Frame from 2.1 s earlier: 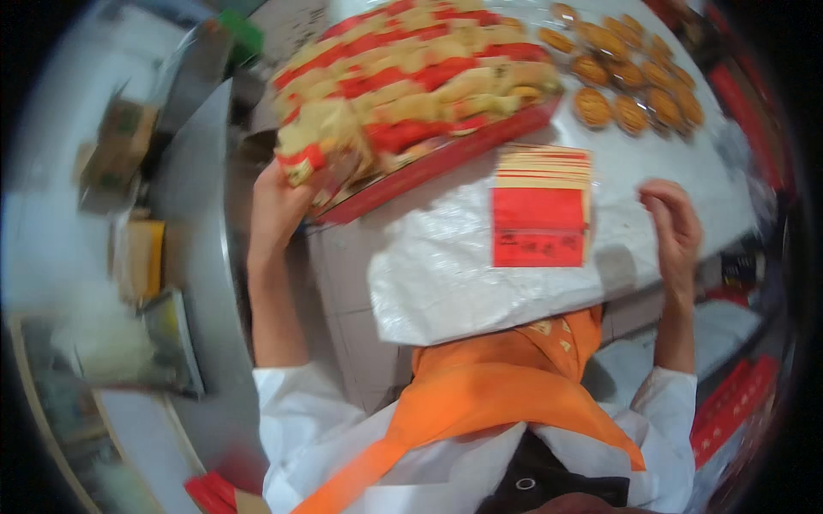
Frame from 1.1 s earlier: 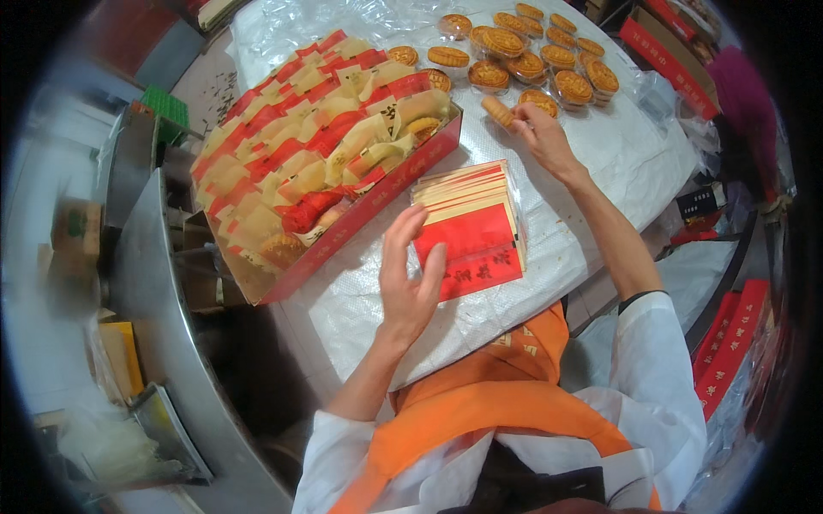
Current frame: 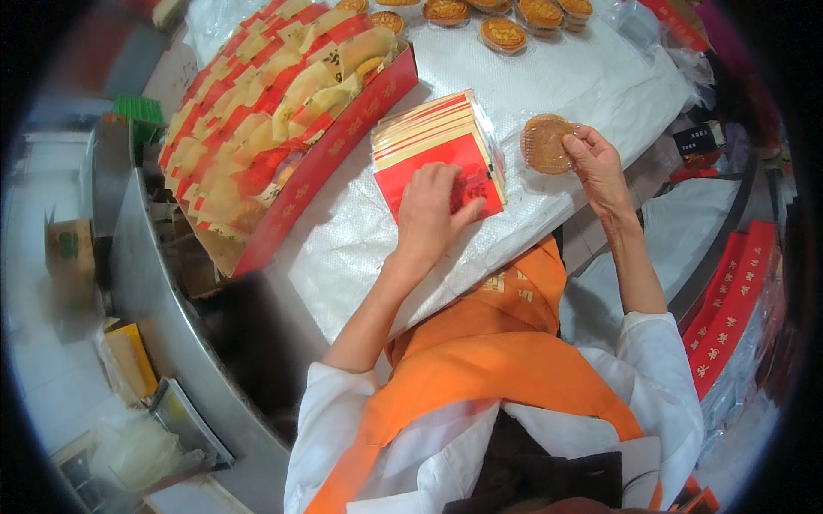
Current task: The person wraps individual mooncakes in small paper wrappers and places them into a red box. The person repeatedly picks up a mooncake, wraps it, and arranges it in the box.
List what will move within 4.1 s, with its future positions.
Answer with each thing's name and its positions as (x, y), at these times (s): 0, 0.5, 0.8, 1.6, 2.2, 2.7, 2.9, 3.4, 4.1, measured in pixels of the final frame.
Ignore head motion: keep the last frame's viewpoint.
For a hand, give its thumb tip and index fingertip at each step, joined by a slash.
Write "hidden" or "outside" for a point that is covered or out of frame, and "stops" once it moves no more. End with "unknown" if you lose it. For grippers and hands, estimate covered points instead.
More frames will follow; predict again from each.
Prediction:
mooncake in clear tray: (548, 143) (543, 152) (542, 151) (513, 177) (494, 190) hidden hidden hidden hidden
red paper wrapper: (437, 184) (437, 186) (437, 187) (440, 198) (453, 188) (439, 249) (392, 226) (184, 216) (232, 228)
left hand: (475, 199)/(453, 164) (463, 196)/(457, 174) (455, 192)/(457, 178) (459, 193)/(457, 187) (483, 197)/(482, 188) (420, 209)/(425, 195) (251, 223)/(225, 200) (227, 220)/(219, 210) (217, 270)/(190, 252)
right hand: (562, 138)/(555, 128) (563, 143)/(555, 136) (561, 143)/(554, 138) (533, 161)/(526, 163) (505, 177)/(498, 160) (497, 246)/(476, 244) (440, 218)/(414, 213) (189, 204)/(170, 203) (286, 190)/(272, 180)

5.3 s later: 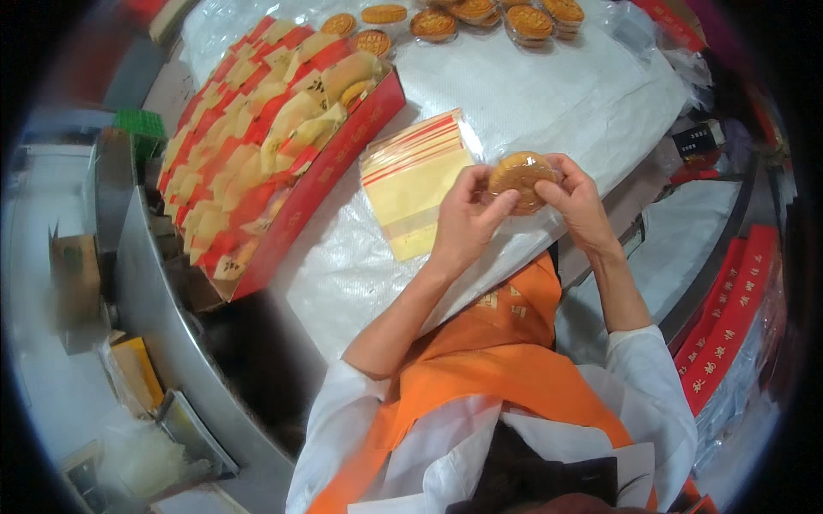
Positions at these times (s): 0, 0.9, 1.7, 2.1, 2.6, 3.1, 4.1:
red paper wrapper: (234, 254) (234, 254) (234, 254) (234, 254) (241, 242) (241, 252) (216, 237)
mooncake in clear tray: (521, 181) (504, 167) hidden hidden hidden hidden hidden
tan paper wrapper: (418, 209) (425, 205) (446, 209) (435, 244) (326, 220) (176, 252) (242, 254)
left hand: (508, 190)/(496, 175) (442, 206)/(443, 200) (441, 198)/(438, 192) (424, 217)/(426, 207) (247, 260)/(232, 243) (226, 251)/(223, 238) (204, 264)/(197, 252)
right hand: (542, 176)/(535, 164) (516, 166)/(517, 168) (489, 203)/(477, 172) (494, 254)/(477, 248) (375, 202)/(356, 196) (192, 236)/(177, 233) (256, 238)/(241, 234)

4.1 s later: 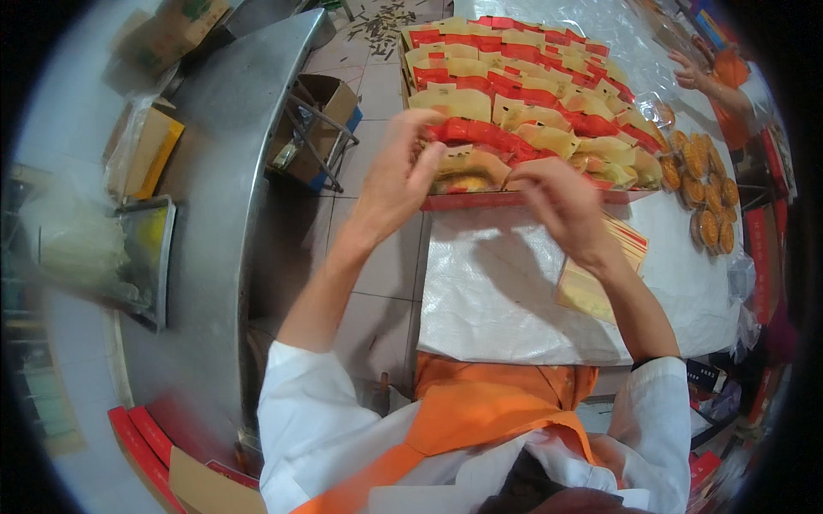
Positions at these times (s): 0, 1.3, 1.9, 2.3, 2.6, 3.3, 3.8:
left hand: (434, 142)/(429, 123) (393, 84)/(440, 96) (393, 69)/(431, 73) (406, 69)/(441, 76) (381, 41)/(406, 43) (374, 49)/(393, 56) (412, 98)/(437, 106)
right hand: (522, 186)/(518, 170) (646, 181)/(619, 165) (643, 184)/(618, 171) (642, 187)/(619, 171) (643, 188)/(621, 173) (643, 180)/(625, 169) (630, 176)/(636, 166)

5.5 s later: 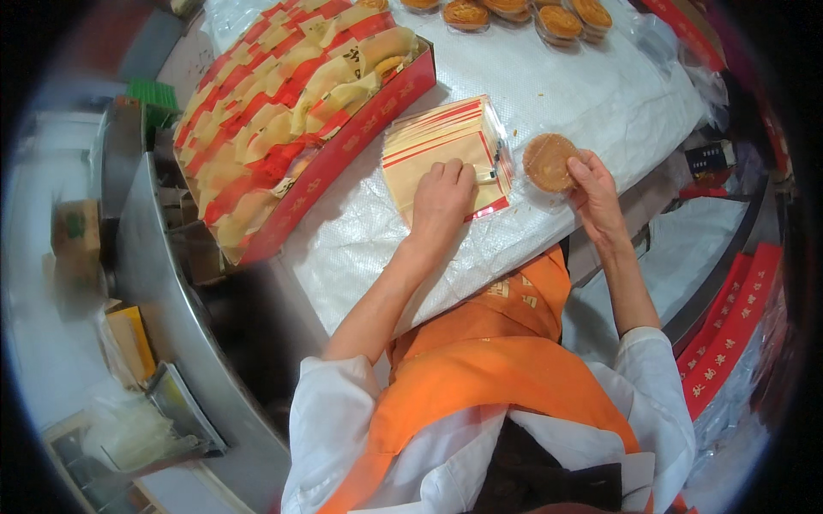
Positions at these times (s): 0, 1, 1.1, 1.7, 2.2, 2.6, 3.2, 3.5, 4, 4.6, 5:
mooncake in clear tray: (550, 162) (523, 166) (514, 182) (516, 189) hidden hidden hidden hidden hidden hidden hidden
tan and red paper wrapper: (445, 182) (460, 200) (459, 203) (448, 201) (453, 203) (443, 195) (147, 179) (166, 133) hidden hidden hidden
left hand: (467, 192)/(468, 182) (474, 200)/(477, 191) (477, 202)/(476, 192) (478, 203)/(479, 192) (443, 179)/(444, 172) (413, 158)/(426, 122) (150, 167)/(136, 176) (186, 138)/(166, 145) (196, 158)/(194, 150) (197, 169)/(188, 158) (160, 214)/(138, 210)
right hand: (573, 158)/(566, 153) (527, 156)/(531, 142) (522, 162)/(525, 146) (520, 169)/(523, 156) (515, 205)/(507, 162) (503, 177)/(483, 165) (486, 126)/(467, 113) (532, 157)/(521, 153) (518, 177)/(508, 169) outside outside

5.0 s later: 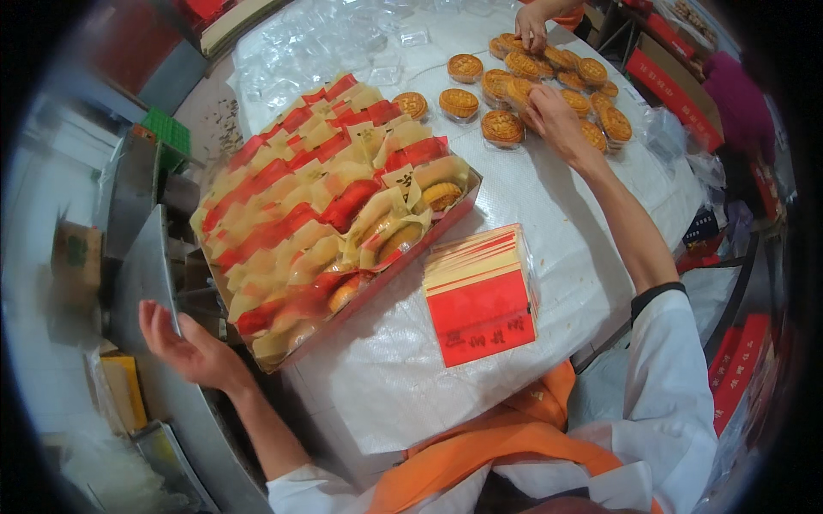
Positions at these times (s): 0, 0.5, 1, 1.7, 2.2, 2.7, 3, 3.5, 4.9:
mooncake in clear tray: (521, 95) (551, 279) (582, 263) (552, 291) (547, 303) (532, 315) (529, 312) hidden hidden
red paper wrapper: (481, 317) (481, 317) (481, 317) (479, 312) (483, 320) (492, 318) (512, 334) (491, 358) hidden
left hand: (190, 313)/(165, 303) (540, 258)/(535, 241) (512, 309)/(500, 278) (492, 314)/(494, 308) (499, 322)/(503, 311) (516, 322)/(520, 312) (498, 309)/(500, 305) (481, 302)/(491, 297) (225, 269)/(213, 263)
right hand: (530, 109)/(534, 104) (563, 314)/(563, 310) (585, 276)/(591, 245) (564, 284)/(563, 266) (549, 295)/(545, 278) (541, 285)/(527, 269) (563, 322)/(565, 270) (548, 351)/(537, 348) (548, 276)/(539, 268)

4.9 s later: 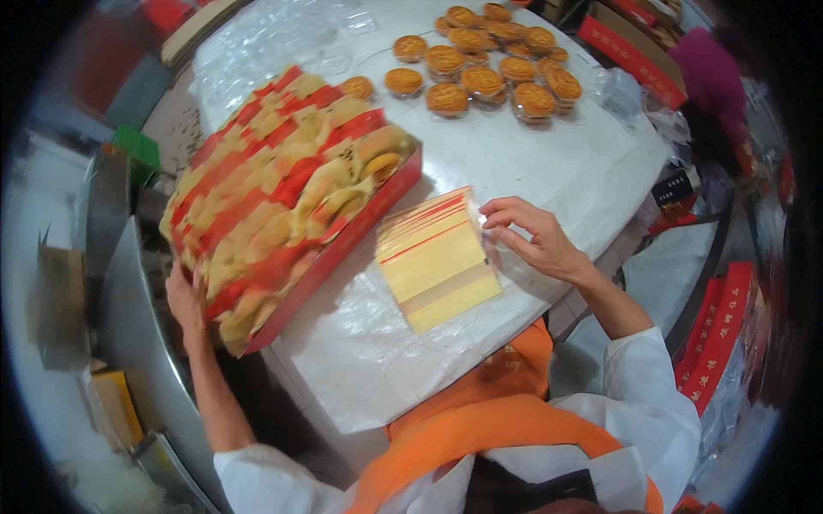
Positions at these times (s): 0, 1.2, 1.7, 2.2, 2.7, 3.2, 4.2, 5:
mooncake in clear tray: (534, 100) (528, 100) (528, 163) (522, 236) (529, 240) (526, 239) (501, 258) (459, 276)
tan paper wrapper: (440, 275) (440, 275) (440, 275) (440, 275) (437, 272) (437, 271) (443, 279) (448, 297)
left hand: (196, 266)/(184, 262) (333, 326)/(326, 314) (467, 248)/(447, 219) (512, 241)/(491, 222) (459, 278)/(454, 263) (457, 273)/(455, 265) (461, 283)/(460, 273) (426, 264)/(435, 257)
right hand: (500, 234)/(490, 226) (538, 113)/(540, 107) (563, 168)/(550, 170) (532, 237)/(524, 214) (539, 237)/(535, 230) (537, 234)/(533, 229) (507, 251)/(504, 224) (512, 294)/(503, 286)

